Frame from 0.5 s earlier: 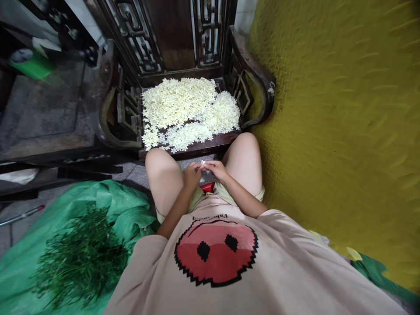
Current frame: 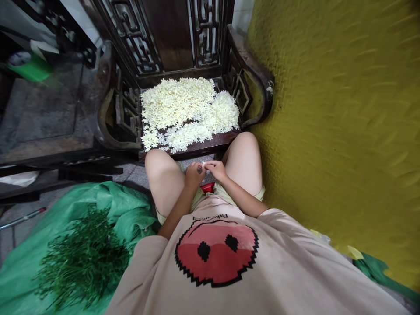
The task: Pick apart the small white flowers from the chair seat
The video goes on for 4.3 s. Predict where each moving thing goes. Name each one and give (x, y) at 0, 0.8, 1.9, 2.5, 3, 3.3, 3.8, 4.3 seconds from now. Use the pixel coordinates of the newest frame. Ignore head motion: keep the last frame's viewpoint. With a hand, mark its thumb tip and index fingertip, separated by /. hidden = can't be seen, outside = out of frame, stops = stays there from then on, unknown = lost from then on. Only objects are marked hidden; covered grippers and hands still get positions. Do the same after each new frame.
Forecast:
left hand: (202, 167)/(203, 168) (203, 167)/(203, 170) (190, 164)/(192, 167) (205, 167)/(205, 166) (203, 164)/(202, 163) stops

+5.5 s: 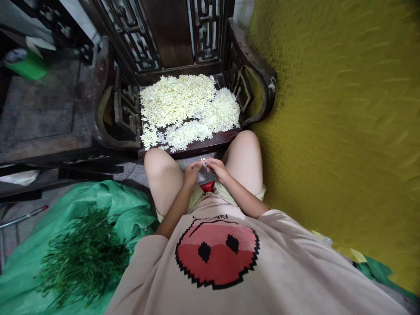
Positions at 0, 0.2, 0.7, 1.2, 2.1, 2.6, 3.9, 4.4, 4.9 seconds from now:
left hand: (202, 163)/(204, 163) (200, 163)/(202, 164) (193, 162)/(196, 163) (197, 162)/(199, 164) (204, 163)/(203, 164) (203, 161)/(202, 166) stops

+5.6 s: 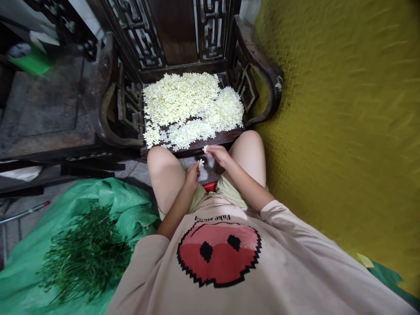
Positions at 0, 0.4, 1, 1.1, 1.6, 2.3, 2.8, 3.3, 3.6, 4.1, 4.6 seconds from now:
small white flower: (206, 149) (202, 122) hidden hidden hidden hidden hidden hidden hidden hidden hidden
left hand: (200, 161)/(198, 166) (203, 163)/(200, 168) (203, 161)/(202, 165) (206, 163)/(204, 164) (206, 163)/(204, 166) (203, 161)/(203, 162) stops
right hand: (204, 149)/(206, 148) (201, 122)/(204, 121) (205, 152)/(206, 153) (205, 162)/(206, 163) (205, 161)/(206, 162) (205, 158)/(207, 161) (205, 159)/(205, 160) stops

